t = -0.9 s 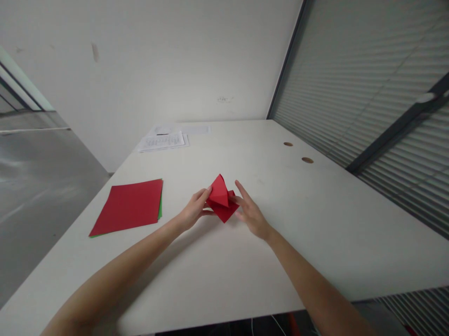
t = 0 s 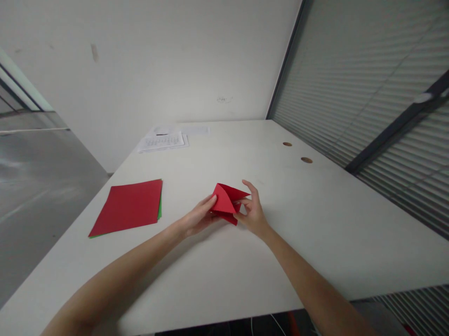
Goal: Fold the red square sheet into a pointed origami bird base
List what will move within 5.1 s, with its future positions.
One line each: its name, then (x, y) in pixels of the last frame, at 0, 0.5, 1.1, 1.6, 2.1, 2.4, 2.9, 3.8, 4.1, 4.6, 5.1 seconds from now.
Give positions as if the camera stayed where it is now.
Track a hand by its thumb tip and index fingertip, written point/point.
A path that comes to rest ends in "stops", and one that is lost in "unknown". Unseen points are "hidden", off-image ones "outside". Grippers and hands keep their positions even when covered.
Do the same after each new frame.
red origami paper sheet: (228, 201) (229, 211) (228, 206) (221, 203) (215, 197) (220, 193) (223, 205) (226, 207) (225, 207) (230, 210) (226, 204)
left hand: (218, 195)/(228, 196) (229, 219)/(223, 187) (220, 201)/(223, 198) (213, 194)/(220, 198) (207, 191)/(202, 191) (209, 196)/(205, 182) (221, 217)/(209, 180) (213, 194)/(232, 205) (218, 197)/(231, 205) (225, 221)/(229, 196) (225, 210)/(223, 198)
right hand: (229, 212)/(241, 182) (242, 199)/(234, 185) (247, 204)/(237, 180) (230, 209)/(236, 183) (224, 214)/(224, 210) (231, 207)/(228, 206) (226, 217)/(225, 205) (234, 206)/(230, 205) (223, 225)/(224, 218) (225, 228)/(223, 224) (227, 213)/(223, 206)

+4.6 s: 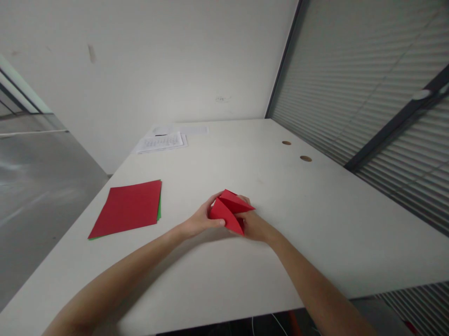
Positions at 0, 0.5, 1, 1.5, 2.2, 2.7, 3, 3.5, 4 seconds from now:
red origami paper sheet: (229, 210) (225, 203) (222, 203) (223, 208) (229, 208) (230, 197) (221, 194) (222, 191) (225, 194)
left hand: (225, 221)/(229, 196) (225, 209)/(222, 198) (223, 205)/(218, 195) (224, 207)/(222, 205) (226, 210)/(226, 212) (220, 200)/(220, 202) (213, 194)/(214, 195) (214, 193)/(213, 192) (225, 212)/(222, 192)
right hand: (225, 228)/(223, 224) (227, 213)/(222, 205) (232, 199)/(234, 204) (232, 197)/(234, 189) (235, 195)/(235, 197) (242, 190)/(242, 193) (232, 197)/(234, 201) stops

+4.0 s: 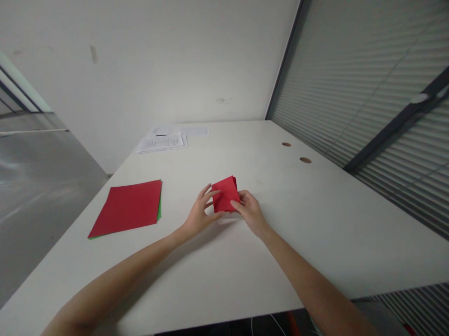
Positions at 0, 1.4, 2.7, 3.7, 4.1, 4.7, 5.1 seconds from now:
red origami paper sheet: (225, 194) (217, 184) (222, 196) (220, 196) (221, 191) (221, 194) (223, 189)
left hand: (224, 213)/(222, 192) (197, 181)/(198, 183) (198, 181)/(190, 195) (196, 177)/(198, 172) (206, 194)/(205, 174) stops
right hand: (231, 200)/(234, 198) (244, 189)/(244, 192) (246, 187)/(251, 201) (244, 196)/(245, 201) (250, 187)/(245, 183) stops

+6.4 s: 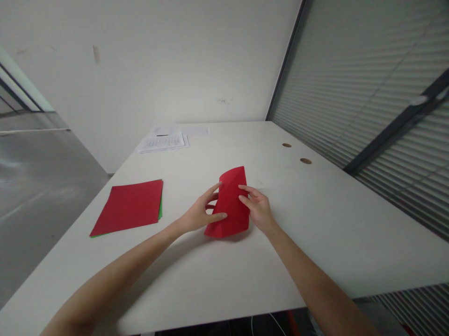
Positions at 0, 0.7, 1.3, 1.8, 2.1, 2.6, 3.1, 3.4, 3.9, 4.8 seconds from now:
red origami paper sheet: (231, 203) (235, 206) (235, 218) (235, 211) (235, 215) (233, 209) (229, 199) (226, 192) (227, 197) (224, 201)
left hand: (228, 215)/(224, 182) (227, 224)/(226, 185) (233, 234)/(228, 185) (224, 216)/(211, 176) (223, 219)/(222, 183) (211, 194)/(209, 177) (214, 205)/(217, 184) (216, 201)/(215, 181) (219, 205)/(219, 185) (225, 207)/(219, 187)
right hand: (240, 196)/(240, 186) (240, 197)/(238, 187) (237, 199)/(235, 193) (245, 196)/(239, 188) (242, 203)/(234, 195) (254, 197)/(239, 189) (245, 201)/(242, 185) (243, 199)/(241, 181) (240, 198)/(243, 181) (235, 200)/(236, 190)

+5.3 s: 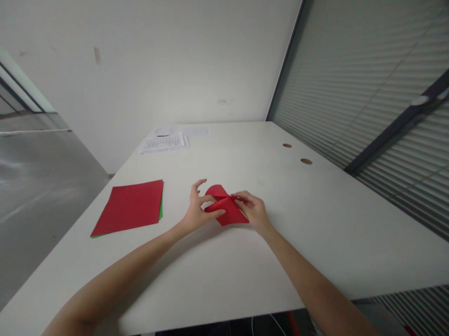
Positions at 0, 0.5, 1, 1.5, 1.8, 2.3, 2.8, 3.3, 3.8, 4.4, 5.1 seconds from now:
red origami paper sheet: (226, 206) (225, 204) (220, 201) (227, 207) (230, 213) (228, 216) (226, 223) (225, 227) (226, 222) (229, 210) (225, 218)
left hand: (225, 212)/(218, 207) (219, 211)/(216, 196) (219, 198)/(216, 196) (221, 197)/(222, 198) (222, 201)/(227, 204) (221, 199)/(225, 206) (222, 201)/(225, 211) (223, 203)/(225, 213) (225, 209)/(224, 215) (223, 207)/(226, 215) (223, 212)/(224, 216)
right hand: (234, 200)/(232, 198) (237, 200)/(235, 196) (245, 187)/(233, 190) (231, 203)/(234, 189) (235, 199)/(237, 200) (235, 197)/(237, 203) (229, 206)/(230, 209) (228, 208)/(228, 212) (230, 204)/(231, 209) (236, 197)/(237, 202) (228, 208)/(228, 210)

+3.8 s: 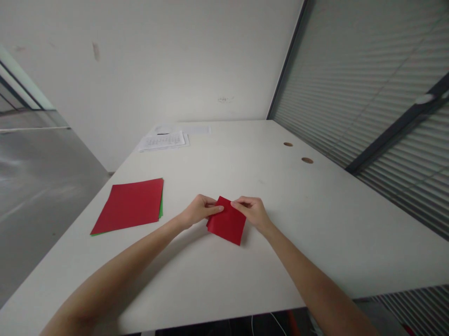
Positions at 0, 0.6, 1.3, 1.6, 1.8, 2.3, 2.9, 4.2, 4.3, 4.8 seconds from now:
red origami paper sheet: (227, 220) (230, 209) (225, 216) (221, 195) (220, 198) (225, 195) (227, 214) (220, 210) (220, 210) (228, 215)
left hand: (226, 208)/(225, 214) (224, 205)/(227, 214) (224, 210)/(225, 214) (216, 206)/(225, 203) (214, 209)/(225, 208) (206, 186)/(215, 185) (228, 209)/(226, 209) (211, 193)/(205, 206) (211, 193)/(205, 207) (223, 221)/(228, 216)
right hand: (231, 203)/(232, 208) (237, 195)/(238, 201) (229, 206)/(229, 208) (236, 201)/(234, 191) (236, 198)/(229, 189) (237, 196)/(239, 190) (233, 198)/(234, 203) (234, 197)/(235, 207) (234, 198)/(236, 208) (237, 202)/(241, 210)

